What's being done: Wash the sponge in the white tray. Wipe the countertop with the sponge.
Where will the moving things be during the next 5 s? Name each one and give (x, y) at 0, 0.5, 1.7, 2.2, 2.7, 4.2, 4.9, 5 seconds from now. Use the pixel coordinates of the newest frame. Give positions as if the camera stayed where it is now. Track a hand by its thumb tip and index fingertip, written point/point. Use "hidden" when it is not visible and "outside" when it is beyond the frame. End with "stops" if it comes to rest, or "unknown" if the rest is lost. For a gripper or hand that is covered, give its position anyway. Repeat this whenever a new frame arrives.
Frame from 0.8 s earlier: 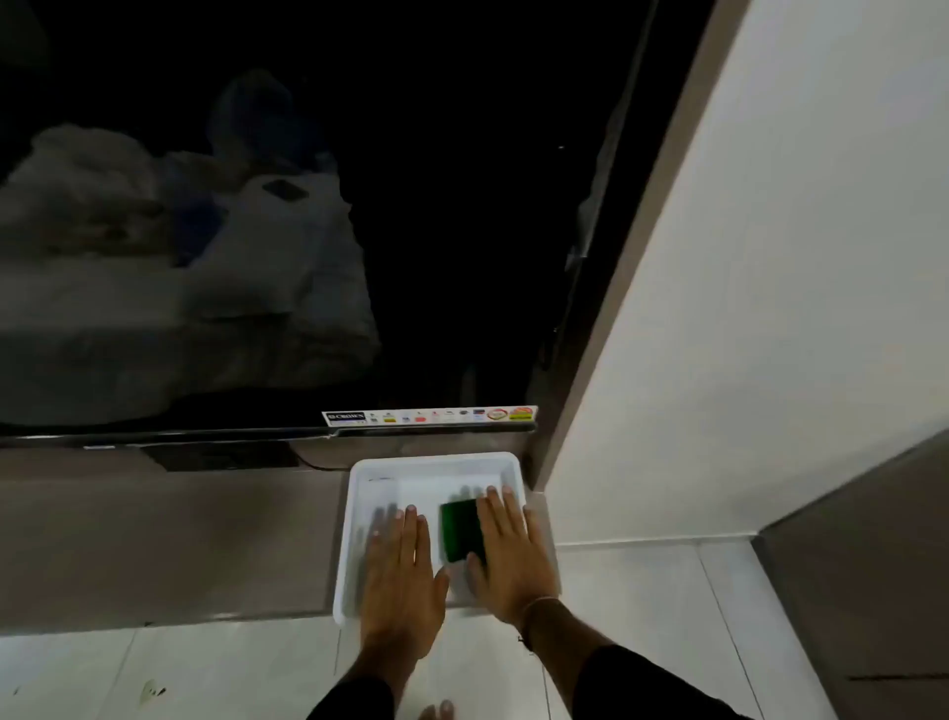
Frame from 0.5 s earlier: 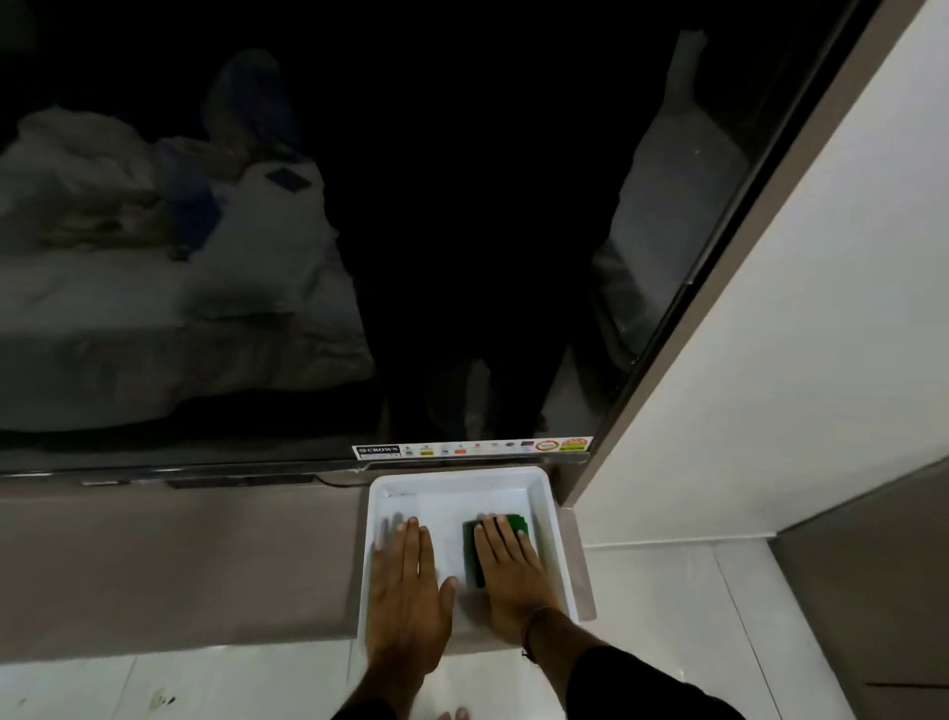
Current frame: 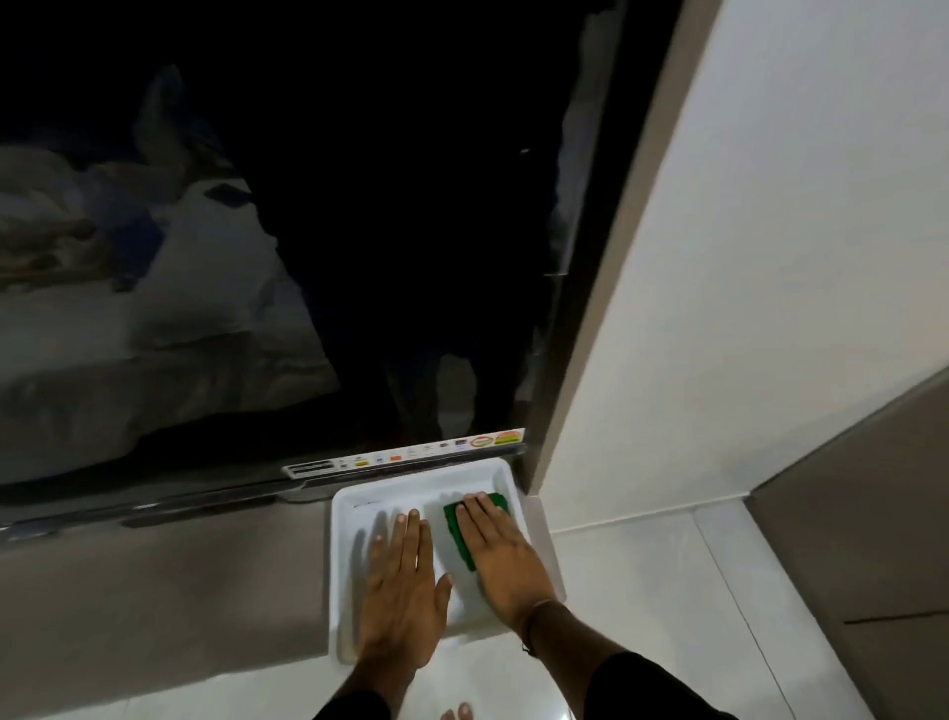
green sponge: (479, 530) (843, 573) outside outside outside outside outside outside
left hand: (452, 565)/(418, 517) (849, 604)/(763, 512) outside outside outside outside stops
right hand: (472, 556)/(465, 502) (859, 621)/(847, 544) outside outside outside outside outside outside

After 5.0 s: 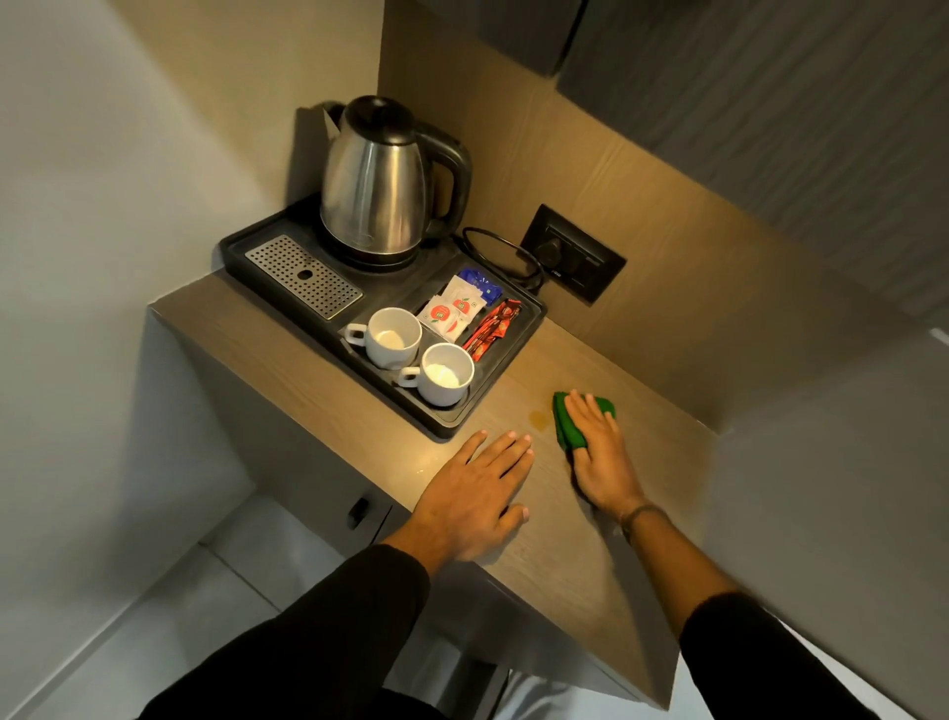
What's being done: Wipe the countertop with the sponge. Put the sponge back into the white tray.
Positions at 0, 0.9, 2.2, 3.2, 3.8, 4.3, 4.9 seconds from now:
green sponge: (583, 420) (561, 436) (613, 483) (566, 571) outside hidden hidden
left hand: (529, 503)/(530, 448) (530, 503)/(531, 447) (527, 505)/(530, 448) (453, 566)/(455, 495) outside unknown
right hand: (587, 453)/(570, 400) (585, 478)/(550, 425) (602, 519)/(604, 453) (557, 604)/(567, 528) outside unknown

